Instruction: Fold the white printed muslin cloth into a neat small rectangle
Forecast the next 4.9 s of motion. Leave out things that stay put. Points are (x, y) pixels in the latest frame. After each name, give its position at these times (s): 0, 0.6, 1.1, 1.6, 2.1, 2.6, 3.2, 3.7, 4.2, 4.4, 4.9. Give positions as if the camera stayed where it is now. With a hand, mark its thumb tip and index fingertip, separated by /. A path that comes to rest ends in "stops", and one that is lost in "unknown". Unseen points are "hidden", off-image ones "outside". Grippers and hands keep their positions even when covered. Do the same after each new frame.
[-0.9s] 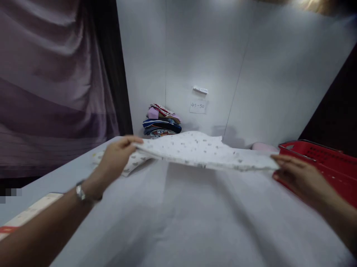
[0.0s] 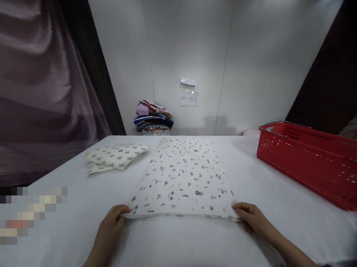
left hand: (122, 216)/(130, 212) (128, 218)/(133, 211) (151, 218)/(160, 213) (167, 216)/(174, 208) (210, 200)/(208, 188) (209, 199)/(208, 187) (217, 219)/(215, 203) (223, 224)/(225, 217) (227, 221)/(229, 210) (228, 220)/(229, 207) (239, 221)/(232, 207)
right hand: (234, 209)/(232, 211) (238, 215)/(233, 213) (219, 221)/(214, 216) (215, 217)/(210, 217) (226, 174)/(226, 176) (224, 172)/(224, 173) (223, 173)/(225, 175) (223, 175)/(224, 175) (220, 179)/(223, 170) (223, 181)/(225, 173) (222, 177)/(225, 171)

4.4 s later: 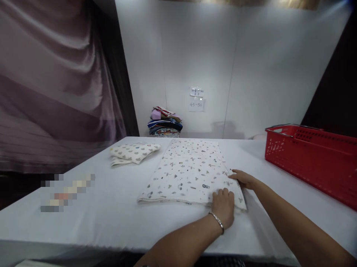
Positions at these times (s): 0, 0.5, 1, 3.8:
white printed muslin cloth: (193, 170) (192, 170) (191, 170) (195, 153)
left hand: (232, 209)/(233, 199) (242, 211)/(235, 199) (245, 216)/(233, 198) (153, 154)/(154, 155)
right hand: (228, 177)/(231, 170) (227, 172)/(231, 168) (236, 192)/(238, 181) (256, 166)/(258, 164)

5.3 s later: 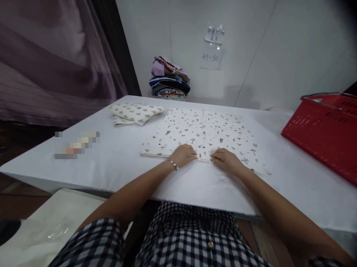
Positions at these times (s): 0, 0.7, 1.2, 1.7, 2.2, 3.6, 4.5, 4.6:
left hand: (197, 157)/(196, 157) (200, 160)/(200, 159) (199, 155)/(199, 157) (204, 157)/(204, 160) (205, 158)/(206, 160) (207, 162)/(205, 163) (205, 160)/(208, 159) (205, 160)/(208, 159)

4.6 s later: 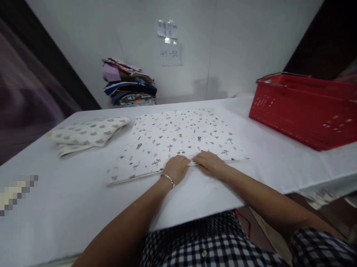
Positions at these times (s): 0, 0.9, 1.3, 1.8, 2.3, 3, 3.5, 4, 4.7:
right hand: (199, 164)/(193, 162) (224, 157)/(221, 159) (226, 160)/(221, 160) (226, 160)/(221, 159) (226, 157)/(221, 157) (224, 158)/(220, 157) (225, 160)/(220, 159) stops

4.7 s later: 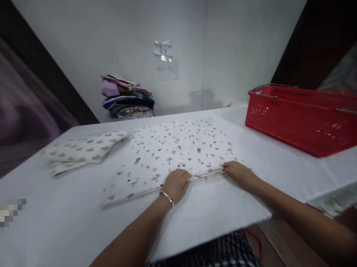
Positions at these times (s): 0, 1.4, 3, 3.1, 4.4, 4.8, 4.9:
white printed muslin cloth: (176, 154) (174, 155) (188, 152) (186, 154) (171, 155) stops

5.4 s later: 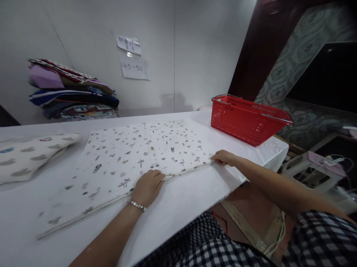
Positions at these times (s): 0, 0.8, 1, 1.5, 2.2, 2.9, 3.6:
white printed muslin cloth: (142, 156) (142, 158) (142, 157) (151, 157) (153, 159) (151, 160) (152, 154)
left hand: (161, 180)/(165, 179) (162, 181)/(167, 181) (161, 181)/(166, 182) (164, 186)/(167, 185) (144, 195)/(145, 193) (24, 249)/(27, 252) (39, 235)/(33, 231)
right hand: (210, 158)/(216, 160) (216, 161)/(214, 158) (207, 160)/(203, 155) (204, 175)/(199, 161) (173, 198)/(163, 182) (123, 222)/(115, 203) (114, 229)/(105, 211)

